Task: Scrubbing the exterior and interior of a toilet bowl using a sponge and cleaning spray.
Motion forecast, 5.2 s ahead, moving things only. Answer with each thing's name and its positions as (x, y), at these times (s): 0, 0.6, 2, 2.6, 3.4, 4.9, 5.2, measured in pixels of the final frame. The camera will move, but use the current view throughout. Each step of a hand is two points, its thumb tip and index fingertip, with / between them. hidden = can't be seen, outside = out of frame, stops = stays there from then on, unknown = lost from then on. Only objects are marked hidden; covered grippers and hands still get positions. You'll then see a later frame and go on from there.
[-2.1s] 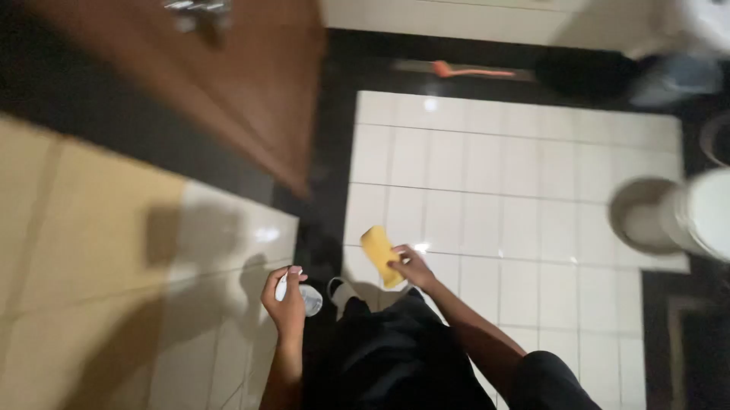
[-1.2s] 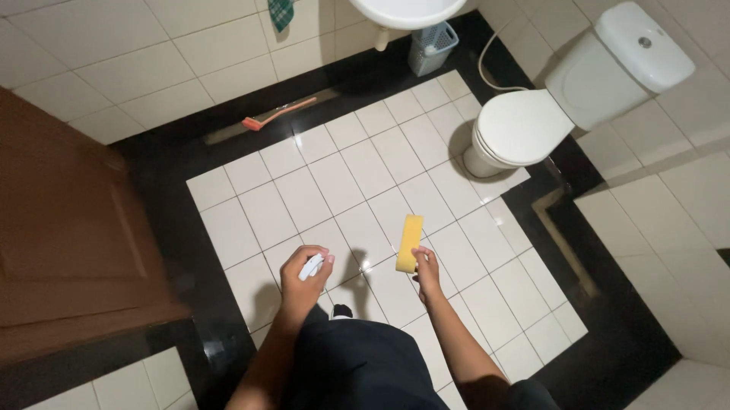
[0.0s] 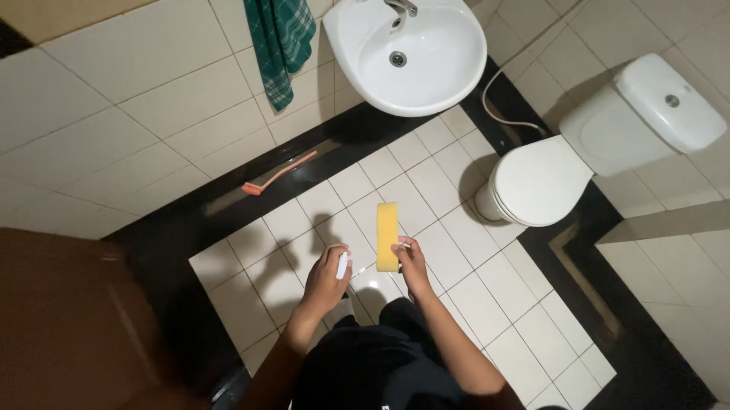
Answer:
yellow sponge: (388, 237) (423, 165) (441, 47) (427, 67) (412, 70) (608, 120) (611, 120)
small spray bottle with white nozzle: (342, 268) (405, 158) (406, 52) (401, 49) (377, 50) (605, 35) (634, 27)
left hand: (349, 263)/(347, 256) (415, 153)/(410, 147) (415, 47)/(410, 44) (407, 42)/(403, 34) (376, 38)/(381, 40) (617, 37)/(610, 40) (651, 29)/(636, 33)
right hand: (392, 248)/(396, 241) (434, 172)/(435, 165) (449, 44)/(447, 51) (434, 60)/(428, 69) (424, 64)/(412, 68) (611, 120)/(608, 125) (617, 118)/(614, 126)

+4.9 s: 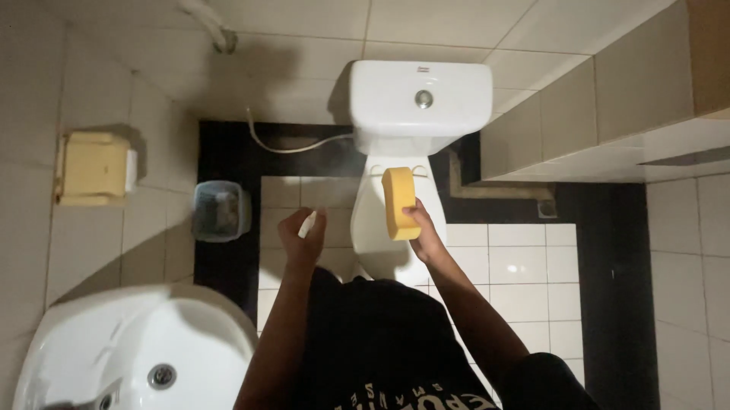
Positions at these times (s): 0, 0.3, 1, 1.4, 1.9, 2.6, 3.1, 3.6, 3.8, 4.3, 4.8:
yellow sponge: (400, 203) (401, 189) (383, 83) (365, 95) (425, 83) (457, 94) (465, 99) (472, 86) (483, 88) (384, 133) (431, 143)
small spray bottle with white nozzle: (308, 225) (321, 168) (315, 103) (306, 102) (312, 99) (332, 99) (328, 95) (330, 90) (325, 91) (321, 76) (381, 85)
left hand: (321, 208)/(319, 225) (339, 149)/(330, 170) (334, 99)/(328, 109) (324, 98)/(319, 105) (329, 96)/(326, 103) (343, 92)/(342, 99) (343, 91)/(341, 99) (347, 89)/(345, 98) (343, 89)/(339, 95) (342, 71)/(326, 87) (409, 89)/(389, 94)
right hand: (405, 213)/(404, 196) (406, 194)/(409, 181) (377, 108)/(389, 84) (358, 119)/(374, 95) (407, 103)/(429, 84) (423, 107)/(441, 96) (446, 109)/(462, 103) (457, 103)/(474, 87) (472, 95)/(491, 87) (371, 147)/(392, 130) (418, 153)/(441, 143)

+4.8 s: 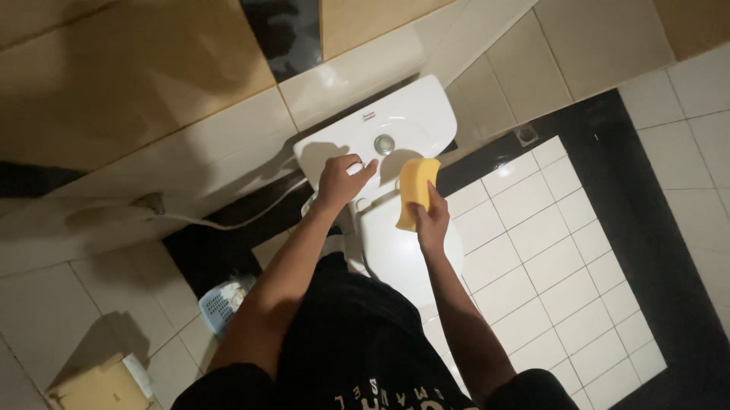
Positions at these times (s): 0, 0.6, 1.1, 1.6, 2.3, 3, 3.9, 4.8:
yellow sponge: (416, 190) (365, 185) (332, 160) (339, 156) (342, 181) (327, 175) (356, 180) (403, 105)
small spray bottle with white nozzle: (344, 175) (295, 209) (303, 209) (296, 213) (299, 210) (295, 214) (313, 214) (284, 230)
left hand: (375, 166)/(356, 178) (313, 197)/(307, 213) (319, 194)/(314, 213) (309, 197)/(307, 216) (312, 194)/(309, 213) (308, 196)/(309, 211) (325, 199)/(325, 212) (298, 215)/(298, 229)
right hand: (410, 207)/(426, 183) (364, 211)/(371, 182) (341, 192)/(335, 152) (334, 191)/(321, 159) (349, 217)/(328, 191) (334, 208)/(319, 185) (351, 207)/(341, 179) (391, 119)/(393, 91)

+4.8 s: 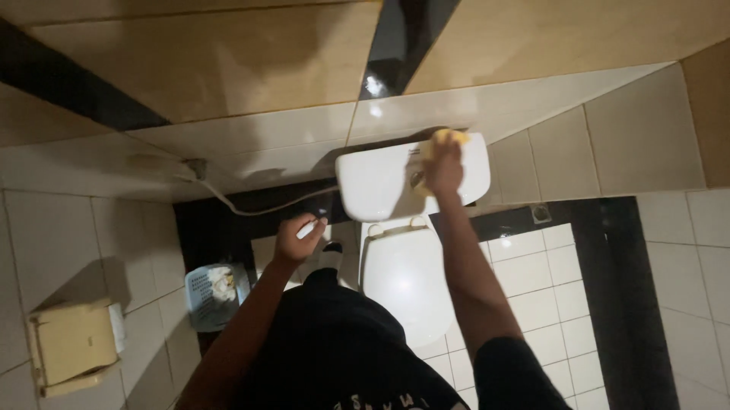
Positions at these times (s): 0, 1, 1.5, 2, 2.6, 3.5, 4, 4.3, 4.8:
yellow sponge: (441, 153) (404, 166) (406, 165) (416, 163) (378, 159) (450, 181) (425, 182) (388, 183) (439, 196)
small spray bottle with white nozzle: (306, 231) (312, 241) (312, 236) (315, 231) (303, 230) (284, 228) (296, 233) (300, 235) (304, 235)
left hand: (323, 222)/(319, 234) (329, 231)/(326, 241) (329, 226)/(328, 235) (333, 222)/(328, 235) (319, 219)/(316, 234) (299, 214)/(303, 223) (312, 220)/(317, 227) (317, 223)/(320, 232) (322, 225)/(324, 234)
right hand: (427, 162)/(437, 138) (392, 177)/(400, 156) (391, 182)/(407, 146) (397, 182)/(412, 145) (364, 180)/(366, 148) (431, 194)/(452, 172) (419, 178)/(430, 160) (376, 205)/(379, 178) (429, 212)/(431, 186)

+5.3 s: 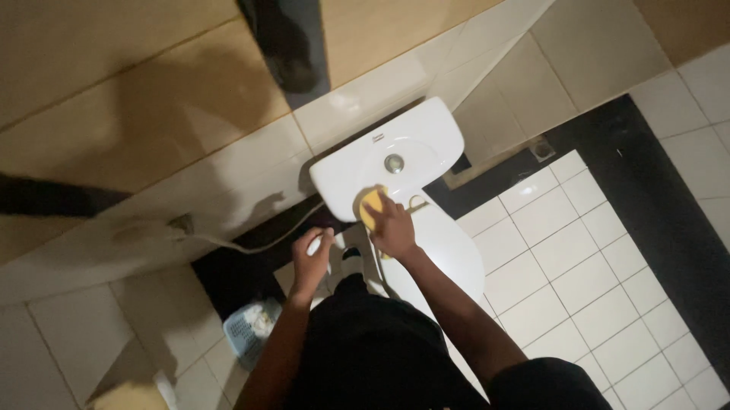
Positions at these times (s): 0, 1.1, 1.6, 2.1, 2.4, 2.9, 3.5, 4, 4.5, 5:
yellow sponge: (373, 208) (469, 294) (464, 281) (471, 298) (465, 274) (441, 187) (393, 209) (415, 268) (444, 282) (519, 289)
small spray bottle with white nozzle: (316, 246) (376, 233) (395, 258) (371, 283) (367, 288) (346, 287) (320, 283) (349, 264) (404, 274) (455, 306)
left hand: (331, 233)/(334, 241) (390, 215)/(387, 232) (407, 240)/(405, 259) (381, 266)/(379, 272) (372, 269)/(378, 280) (355, 271)/(359, 283) (329, 265)/(333, 275) (358, 245)/(361, 258) (413, 261)/(415, 270) (463, 298)/(460, 294)
right hand: (375, 232)/(366, 204) (463, 295)/(461, 291) (455, 280)/(457, 260) (466, 292)/(460, 275) (456, 266)/(456, 250) (439, 179)/(456, 168) (384, 227)/(393, 200) (411, 285)/(405, 264) (443, 287)/(439, 271) (508, 296)/(505, 279)

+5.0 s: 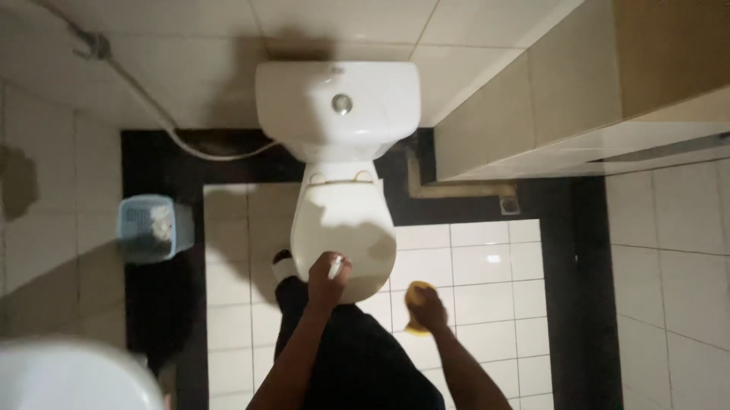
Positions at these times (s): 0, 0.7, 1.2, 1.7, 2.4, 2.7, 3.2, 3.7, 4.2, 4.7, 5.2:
yellow sponge: (417, 305) (357, 293) (358, 234) (349, 221) (348, 222) (349, 223) (350, 215) (325, 148) (304, 138) (335, 146) (349, 161)
small spray bottle with white nozzle: (335, 269) (299, 266) (301, 231) (322, 223) (319, 237) stops
left hand: (347, 265)/(346, 261) (314, 258)/(307, 258) (312, 223)/(308, 225) (333, 214)/(327, 214) (333, 226)/(325, 227) (336, 230)/(324, 231) (335, 227)/(326, 233) (327, 230)/(323, 234) (324, 232)/(321, 235) (327, 231)/(325, 234) (328, 228)/(326, 232)
right hand: (405, 307)/(411, 291) (356, 294)/(357, 283) (351, 246)/(362, 227) (343, 231)/(351, 210) (343, 232)/(347, 212) (344, 232)/(346, 213) (345, 221)/(350, 204) (325, 161)/(315, 157) (309, 160)/(294, 157) (331, 167)/(317, 162) (353, 176)/(347, 162)

